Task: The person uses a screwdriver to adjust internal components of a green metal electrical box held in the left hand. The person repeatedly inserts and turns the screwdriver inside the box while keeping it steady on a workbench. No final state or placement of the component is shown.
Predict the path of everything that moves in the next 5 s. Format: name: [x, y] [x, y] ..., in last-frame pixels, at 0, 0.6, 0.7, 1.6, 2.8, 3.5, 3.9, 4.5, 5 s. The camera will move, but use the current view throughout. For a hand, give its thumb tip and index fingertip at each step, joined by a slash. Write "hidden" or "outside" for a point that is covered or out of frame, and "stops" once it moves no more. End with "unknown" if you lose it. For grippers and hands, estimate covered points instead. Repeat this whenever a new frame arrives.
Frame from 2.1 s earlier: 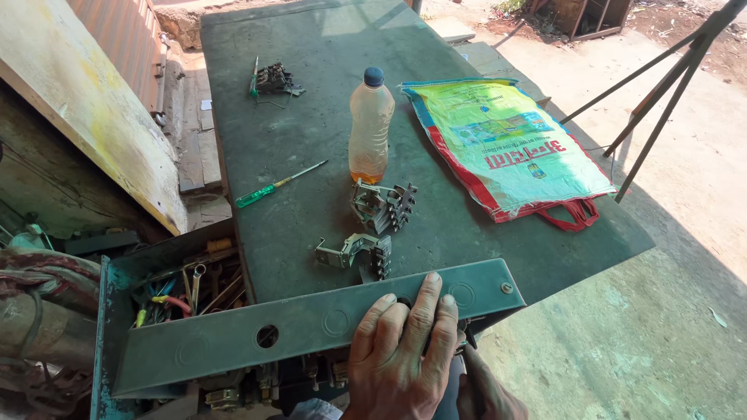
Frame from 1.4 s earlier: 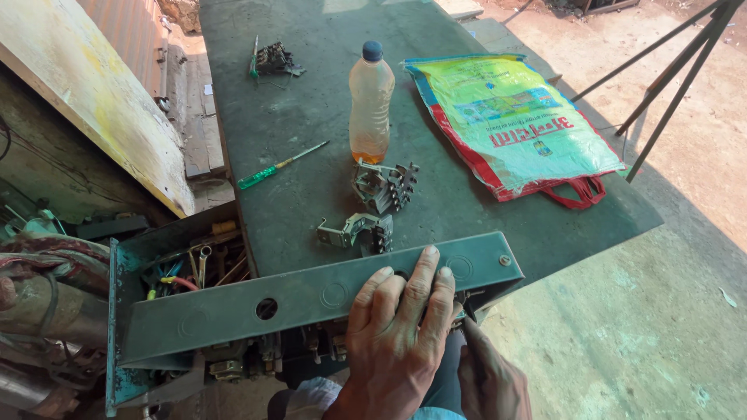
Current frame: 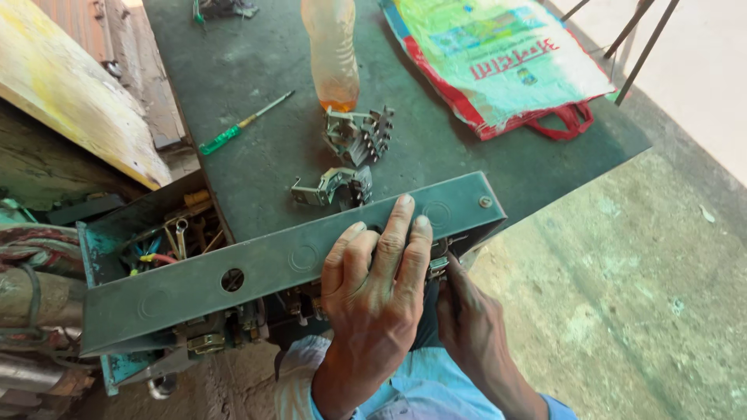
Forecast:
green metal electrical box: [292, 267] [294, 272] [294, 270] [290, 186] [284, 148] [201, 162] [241, 190] [225, 207] [189, 209]
dark flat metal hand tool: [451, 257] [487, 276] [484, 275] [504, 228] [560, 220] [461, 266] [410, 250] [402, 248] [370, 238]
left hand: [419, 248]/[420, 221] [417, 252]/[418, 226] [413, 249]/[415, 224] [407, 176]/[411, 143] [384, 145]/[411, 112] [317, 150]/[355, 103] [367, 185]/[404, 151] [343, 199]/[382, 158] [309, 190]/[341, 149]
right hand: [450, 305]/[453, 263] [509, 294]/[476, 261] [506, 294]/[474, 262] [499, 247]/[505, 238] [560, 237]/[575, 236] [448, 282]/[460, 255] [416, 298]/[413, 236] [388, 290]/[396, 224] [355, 264]/[363, 220]

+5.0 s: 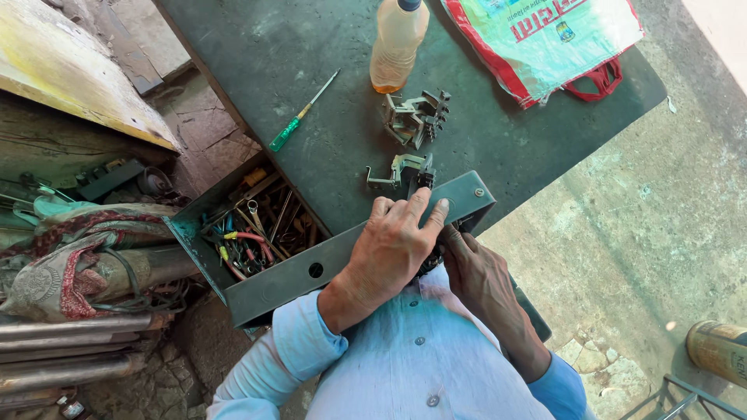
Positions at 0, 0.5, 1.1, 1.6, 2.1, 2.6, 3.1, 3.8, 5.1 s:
green metal electrical box: [348, 257] [353, 246] [358, 252] [356, 254] [356, 252] [359, 263] [359, 262] [364, 255] [372, 268]
dark flat metal hand tool: [449, 234] [451, 225] [453, 230] [454, 234] hidden hidden hidden hidden [462, 245]
left hand: [425, 229]/[441, 197] [425, 228]/[437, 196] [430, 232]/[444, 201] [428, 233]/[442, 202] [430, 235]/[443, 204] [441, 250]/[449, 213] [441, 249]/[448, 214] [443, 236]/[455, 204] [447, 242]/[455, 214]
right hand: [442, 252]/[442, 222] [453, 251]/[444, 212] [453, 252]/[444, 219] [451, 254]/[445, 217] [451, 256]/[450, 217] [454, 257]/[452, 220] [451, 259]/[454, 221] [461, 253]/[458, 217] [459, 260]/[452, 229]

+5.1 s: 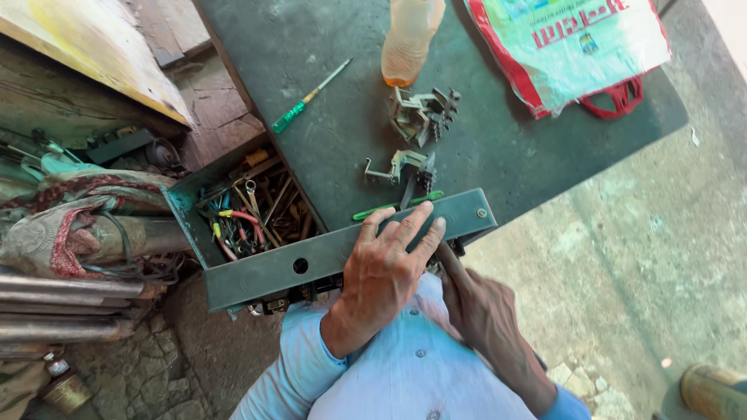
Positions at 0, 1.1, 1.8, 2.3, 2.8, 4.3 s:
green metal electrical box: [340, 255] [342, 240] [342, 239] [341, 236] [341, 238] [341, 246]
left hand: [423, 242]/[437, 214] [421, 229]/[438, 201] [423, 227]/[437, 202] [420, 228]/[436, 202] [420, 225]/[435, 202] [422, 233]/[438, 208]
right hand: [439, 265]/[437, 231] [442, 280]/[447, 250] [444, 279]/[443, 247] [444, 278]/[441, 254] [445, 283]/[442, 249] [443, 282]/[444, 249]

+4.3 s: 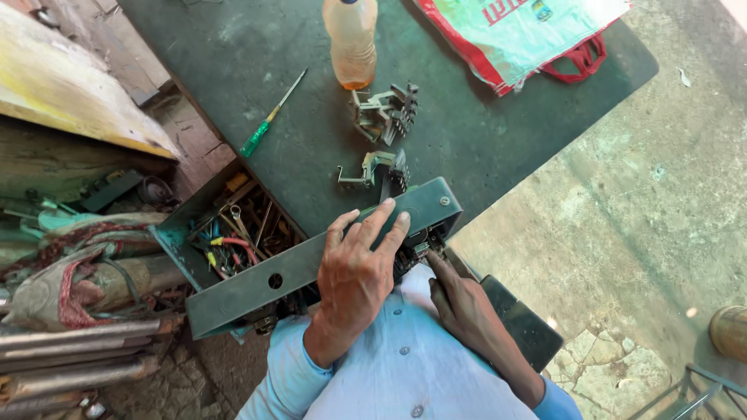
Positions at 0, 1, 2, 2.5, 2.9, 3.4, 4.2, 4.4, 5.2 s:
green metal electrical box: [313, 265] [318, 271] [307, 251] stops
dark flat metal hand tool: [431, 255] [436, 259] [456, 250] [456, 250] [451, 254] [421, 251] [414, 245] [415, 246] [418, 254]
left hand: [391, 236]/[402, 209] [400, 250]/[407, 219] [386, 222]/[393, 192] [387, 218]/[393, 189] [387, 219]/[394, 189] [386, 219]/[393, 188] [389, 221]/[396, 190] [388, 220]/[396, 191] [393, 227]/[402, 197]
right hand: [430, 276]/[426, 243] [430, 277]/[429, 260] [473, 270]/[447, 245] [477, 264]/[445, 241] [459, 275]/[446, 253] [416, 273]/[419, 235] stops

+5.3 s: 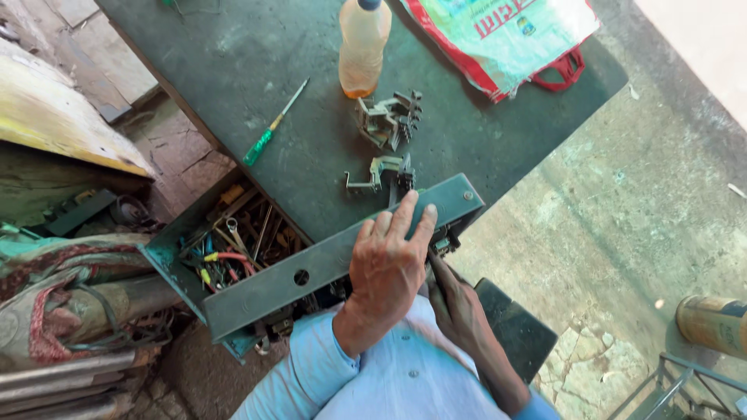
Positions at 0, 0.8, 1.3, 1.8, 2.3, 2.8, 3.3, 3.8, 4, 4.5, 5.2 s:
dark flat metal hand tool: [433, 261] [434, 256] [433, 252] [434, 264] [455, 275] [432, 260] [432, 264] [430, 257] [428, 252] [430, 260] [431, 253]
right hand: [432, 282]/[431, 246] [438, 288]/[435, 254] [437, 290]/[437, 253] [434, 286]/[435, 250] [469, 304]/[462, 271] [432, 283]/[432, 256] stops

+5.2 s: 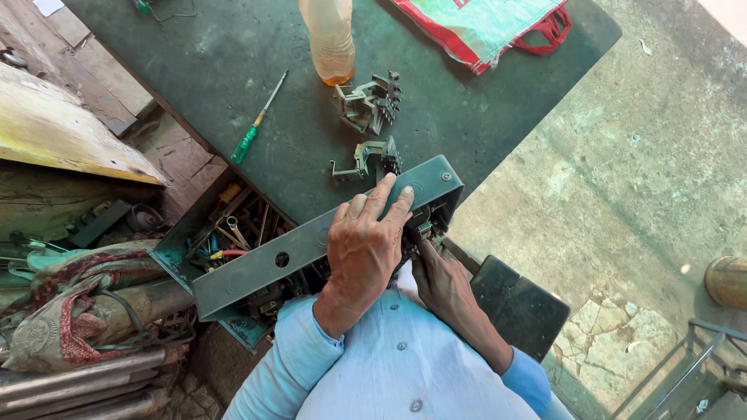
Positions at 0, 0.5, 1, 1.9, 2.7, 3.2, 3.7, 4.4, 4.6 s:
dark flat metal hand tool: [416, 237] [417, 246] [417, 247] [415, 247] [416, 254] [428, 247] [432, 252] stops
left hand: [407, 217]/[407, 191] [411, 218]/[405, 194] [416, 231]/[407, 191] [411, 229]/[406, 181] [413, 224]/[406, 176] [414, 225]/[408, 176] [421, 229]/[415, 175] [421, 236]/[412, 178] [421, 232]/[412, 182]
right hand: [420, 268]/[418, 237] [418, 269]/[416, 236] [419, 275]/[419, 254] [417, 280]/[418, 253] [425, 285]/[422, 249] [432, 273]/[432, 242] [432, 274]/[432, 239] [427, 273]/[427, 247] [425, 270]/[424, 253]

